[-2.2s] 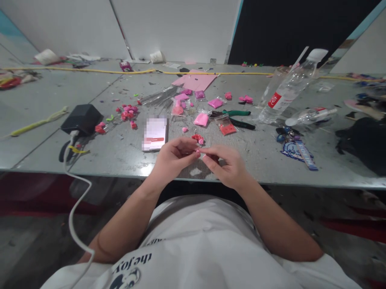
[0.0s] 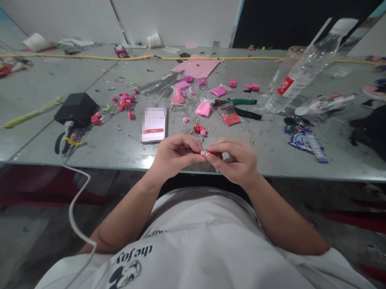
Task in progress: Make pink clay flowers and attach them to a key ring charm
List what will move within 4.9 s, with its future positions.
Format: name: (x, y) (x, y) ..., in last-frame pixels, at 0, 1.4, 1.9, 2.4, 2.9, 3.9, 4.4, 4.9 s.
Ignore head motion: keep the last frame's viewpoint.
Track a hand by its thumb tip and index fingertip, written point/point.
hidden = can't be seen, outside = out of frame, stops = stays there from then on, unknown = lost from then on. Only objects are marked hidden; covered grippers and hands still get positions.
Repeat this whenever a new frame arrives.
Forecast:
small pink clay flower: (203, 153) (209, 156) (207, 159) (207, 157) (204, 161) (199, 157) stops
left hand: (209, 163)/(197, 154) (207, 163)/(209, 156) (207, 161)/(205, 155) (206, 156)/(207, 154) (205, 163)/(206, 161) (197, 157)/(203, 161) (185, 120)/(180, 117) (185, 117)/(188, 118)
right hand: (207, 157)/(206, 155) (209, 159)/(212, 152) (207, 164)/(211, 165) (206, 162)/(211, 162) (203, 166)/(211, 167) (217, 123)/(224, 133) (201, 109)/(201, 112) (200, 113)/(201, 115)

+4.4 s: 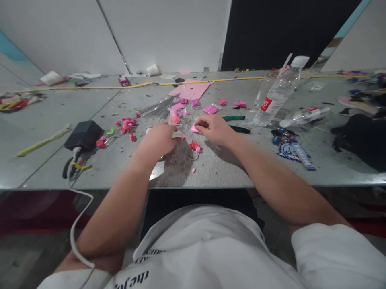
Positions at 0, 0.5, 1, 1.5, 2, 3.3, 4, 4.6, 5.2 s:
small lump of pink clay: (182, 138) (185, 133) (192, 129) (188, 129) (183, 136) (190, 132) (189, 135) (193, 130) (191, 132)
left hand: (181, 138)/(177, 135) (181, 136)/(184, 136) (193, 131)/(190, 128) (191, 125)/(187, 126) (183, 140)/(181, 141) (191, 132)/(190, 137) (193, 137)/(186, 143) (195, 132)/(192, 137) (196, 134)/(190, 139)
right hand: (195, 128)/(195, 130) (194, 131)/(195, 133) (191, 129)/(192, 131) (203, 113)/(206, 123) (195, 124)/(202, 123) (191, 132)/(187, 134) (189, 137)/(189, 135) (190, 131)/(193, 133) (194, 133)/(194, 137)

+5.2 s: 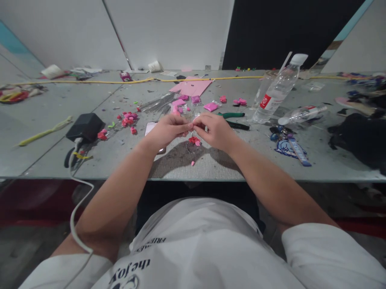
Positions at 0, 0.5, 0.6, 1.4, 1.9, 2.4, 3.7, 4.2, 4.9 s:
small lump of pink clay: (192, 126) (180, 134) (180, 134) hidden hidden hidden (181, 137) stops
left hand: (197, 127)/(190, 133) (177, 132)/(178, 134) (179, 135)/(178, 138) (182, 138)/(182, 137) (183, 138)/(184, 140) (186, 138)/(183, 133) (194, 157)/(192, 162) (199, 170)/(188, 173) (194, 164)/(194, 164)
right hand: (195, 127)/(194, 131) (199, 119)/(201, 123) (199, 121)/(200, 123) (198, 111)/(206, 115) (210, 99)/(214, 104) (208, 103)/(214, 108) (193, 160)/(186, 158) (194, 170)/(196, 164) (218, 133)/(220, 149)

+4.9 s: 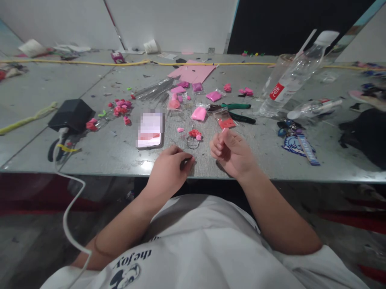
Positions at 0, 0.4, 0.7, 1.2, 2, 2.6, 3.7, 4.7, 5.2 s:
small pink clay flower: (194, 159) (192, 151) (195, 155) (198, 158) (202, 160) (201, 166) (198, 162) (190, 156) (190, 156)
small lump of pink clay: (180, 130) (180, 130) (180, 130) (180, 130) (180, 130) (180, 130) (180, 130) (181, 128) (186, 118)
left hand: (194, 160)/(193, 159) (195, 153)/(191, 149) (198, 156)/(193, 153) (201, 164)/(194, 160) (200, 163)/(198, 160) (201, 162)/(198, 167) (199, 162)/(202, 162) (180, 128)/(180, 131) (191, 121)/(188, 119)
right hand: (225, 128)/(224, 146) (219, 144)/(213, 153) (201, 159)/(205, 157) (198, 162)/(202, 156) (197, 169)/(202, 165) (194, 181)/(202, 170) (199, 169)/(209, 165) (198, 103)/(195, 104) (187, 120)/(188, 124)

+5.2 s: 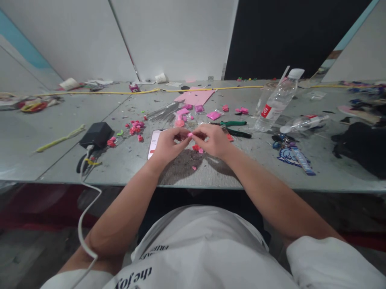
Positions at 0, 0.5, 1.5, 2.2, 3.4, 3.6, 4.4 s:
small lump of pink clay: (190, 135) (188, 136) (185, 140) stops
left hand: (194, 137)/(192, 135) (190, 137)/(190, 137) (189, 138)/(187, 142) (202, 159)/(201, 164) (201, 166)/(196, 174) (203, 169)/(196, 176) (196, 168)/(198, 168)
right hand: (191, 136)/(191, 140) (206, 119)/(211, 129) (197, 130)/(199, 130) (200, 162)/(198, 160) (198, 169)/(196, 166) (201, 171)/(201, 166) (226, 139)/(219, 157)

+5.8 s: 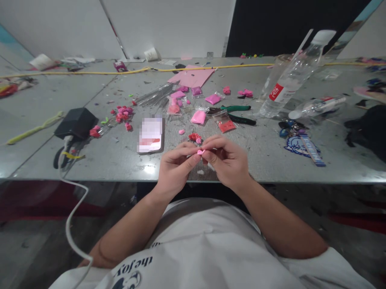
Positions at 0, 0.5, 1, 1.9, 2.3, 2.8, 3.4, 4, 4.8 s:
small pink clay flower: (200, 153) (199, 155) (200, 157) (201, 161) (201, 164) (191, 156) (189, 153) stops
small lump of pink clay: (182, 132) (182, 132) (182, 132) (182, 132) (182, 132) (182, 132) (183, 133) (191, 124) (183, 132)
left hand: (203, 157)/(200, 152) (197, 160)/(200, 156) (197, 161)/(200, 158) (200, 163)/(204, 161) (202, 168)/(206, 165) (190, 157)/(193, 156) (181, 132)/(180, 137) (194, 127)/(190, 123) (188, 132)/(190, 133)
right hand: (201, 154)/(203, 153) (200, 160)/(203, 157) (201, 160)/(204, 156) (199, 167)/(206, 159) (199, 174)/(208, 162) (212, 149)/(212, 149) (198, 112)/(195, 110) (189, 125)/(191, 126) (199, 112)/(205, 115)

